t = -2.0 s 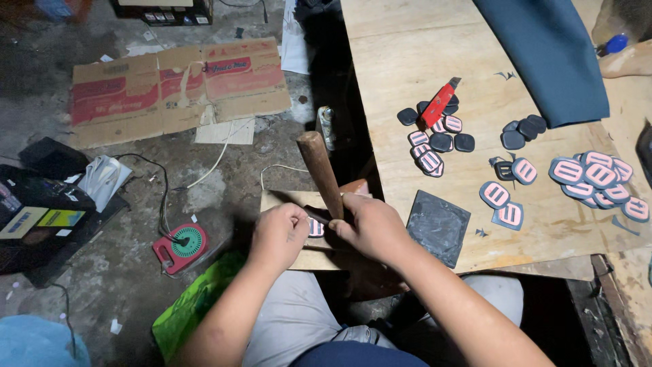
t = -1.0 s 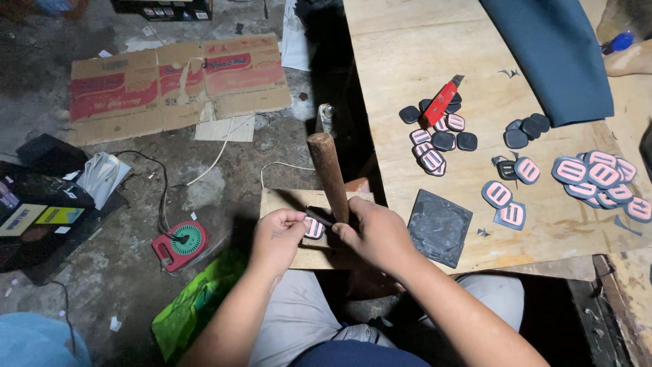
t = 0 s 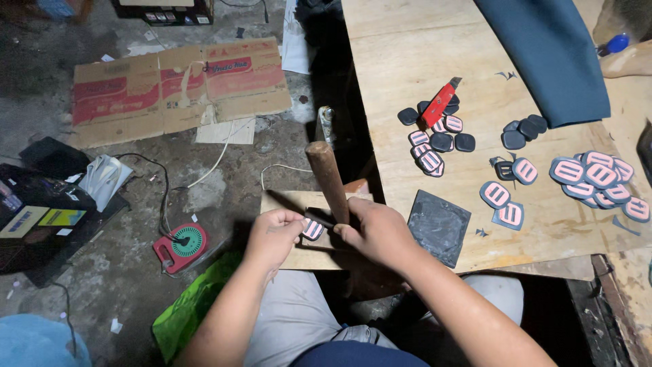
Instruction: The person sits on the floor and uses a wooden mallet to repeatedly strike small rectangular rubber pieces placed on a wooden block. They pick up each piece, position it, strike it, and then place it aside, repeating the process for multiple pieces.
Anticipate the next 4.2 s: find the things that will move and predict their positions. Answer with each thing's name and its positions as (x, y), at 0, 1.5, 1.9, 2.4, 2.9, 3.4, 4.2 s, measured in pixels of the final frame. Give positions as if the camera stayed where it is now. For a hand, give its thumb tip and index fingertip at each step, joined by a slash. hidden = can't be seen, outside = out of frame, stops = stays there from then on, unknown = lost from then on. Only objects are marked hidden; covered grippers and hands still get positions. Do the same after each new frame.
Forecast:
wooden-handled hammer: (331, 186) (317, 186) (312, 190) (316, 191) (313, 195) (447, 264) (365, 231)
pink-striped dark rubber piece: (312, 229) (315, 230) (316, 231) (316, 232) (318, 232) (327, 232) (322, 227)
left hand: (305, 223)/(307, 222) (309, 225)/(309, 221) (310, 227)/(306, 223) (311, 229)/(305, 227) (311, 229)/(295, 222) (324, 235)/(322, 226) (329, 242)/(327, 234)
right hand: (338, 230)/(345, 214) (340, 226)/(347, 208) (338, 225)/(346, 209) (339, 230)/(344, 213) (347, 227)/(352, 211) (406, 250)/(408, 225) (365, 247)/(365, 222)

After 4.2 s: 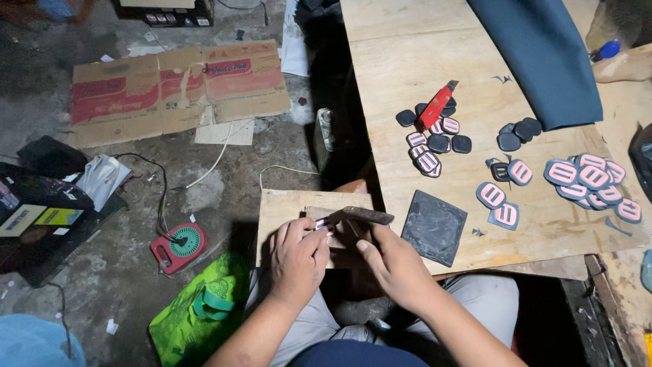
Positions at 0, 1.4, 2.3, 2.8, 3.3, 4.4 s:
wooden-handled hammer: (363, 230) (356, 253) (360, 244) (362, 259) (370, 264) (445, 281)
pink-striped dark rubber piece: (320, 226) (316, 235) (325, 236) (328, 238) (331, 235) (362, 253)
left hand: (327, 241)/(325, 234) (328, 242)/(315, 221) (335, 250)/(320, 214) (329, 250)/(322, 222) (337, 247)/(327, 224) (365, 256)/(358, 245)
right hand: (363, 246)/(363, 222) (349, 255)/(349, 239) (356, 255)/(354, 237) (361, 267)/(358, 245) (363, 271)/(358, 254) (455, 252)/(444, 255)

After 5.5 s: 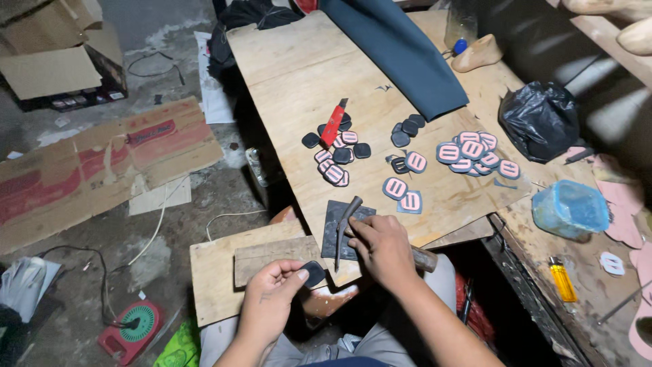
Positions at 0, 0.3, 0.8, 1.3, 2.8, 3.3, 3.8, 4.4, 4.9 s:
wooden-handled hammer: (382, 246) (380, 245) (380, 245) (380, 245) (369, 226) (266, 188) (279, 205) (300, 199) (297, 200)
pink-striped dark rubber piece: (312, 273) (323, 264) (406, 161) (411, 139) stops
pink-striped dark rubber piece: (416, 162) (416, 162) (416, 163) (417, 164) (272, 257) stops
left hand: (304, 275)/(306, 268) (313, 268)/(315, 263) (304, 251)/(297, 251) (302, 251)/(296, 251) (272, 255)/(273, 249) (272, 253)/(271, 247) (274, 255)/(268, 247) (274, 255)/(270, 251) (273, 254)/(270, 252)
right hand: (350, 242)/(350, 220) (335, 263)/(335, 249) (413, 153)/(411, 149) (407, 168)/(425, 156) (353, 240)/(357, 210) (280, 229)/(295, 211) (293, 248)/(308, 230) (297, 243)/(309, 231) (299, 243)/(310, 230)

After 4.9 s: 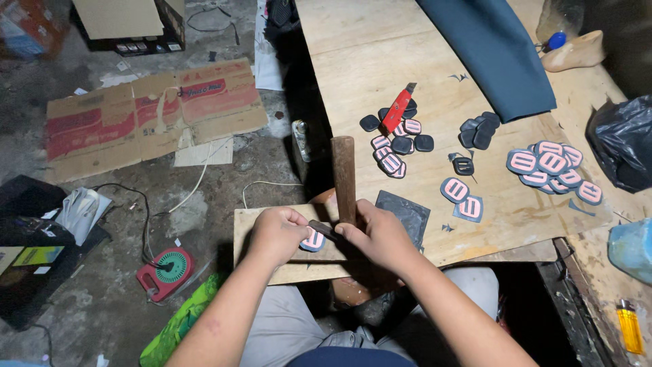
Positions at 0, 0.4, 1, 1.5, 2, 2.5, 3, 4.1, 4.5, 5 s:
wooden-handled hammer: (344, 183) (348, 188) (331, 174) (325, 179) (324, 183) (332, 190) (331, 195) (302, 178) (313, 185) (300, 184)
pink-striped dark rubber piece: (313, 239) (313, 240) (311, 237) (311, 237) (311, 238) (312, 237) (312, 239) (290, 240) stops
left hand: (309, 232)/(307, 229) (308, 232)/(305, 230) (306, 230)/(300, 229) (303, 226)/(300, 226) (302, 231)/(299, 224) (302, 227)/(301, 227) (307, 226)/(304, 221) (288, 232)/(286, 227) stops
right hand: (339, 227)/(352, 216) (337, 230)/(350, 220) (327, 219)/(341, 208) (329, 223)/(345, 210) (328, 228)/(345, 214) (334, 232)/(348, 218) (333, 234)/(351, 224) (305, 224)/(319, 210) (311, 230)/(324, 213) (306, 229)/(319, 213)

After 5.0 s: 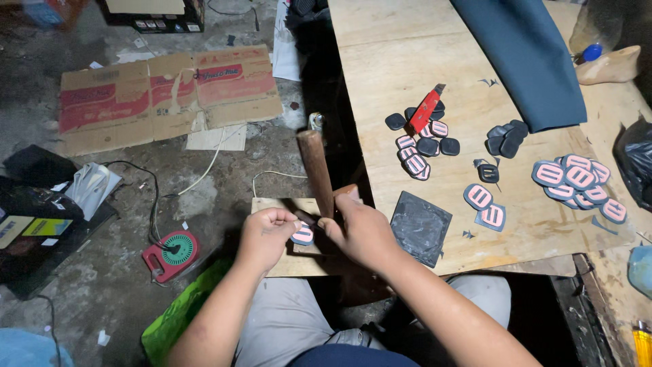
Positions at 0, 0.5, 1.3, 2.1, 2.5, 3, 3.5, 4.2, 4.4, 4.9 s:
wooden-handled hammer: (319, 177) (316, 182) (302, 177) (312, 175) (318, 173) (310, 174) (307, 181) (307, 178) (315, 190) (319, 187)

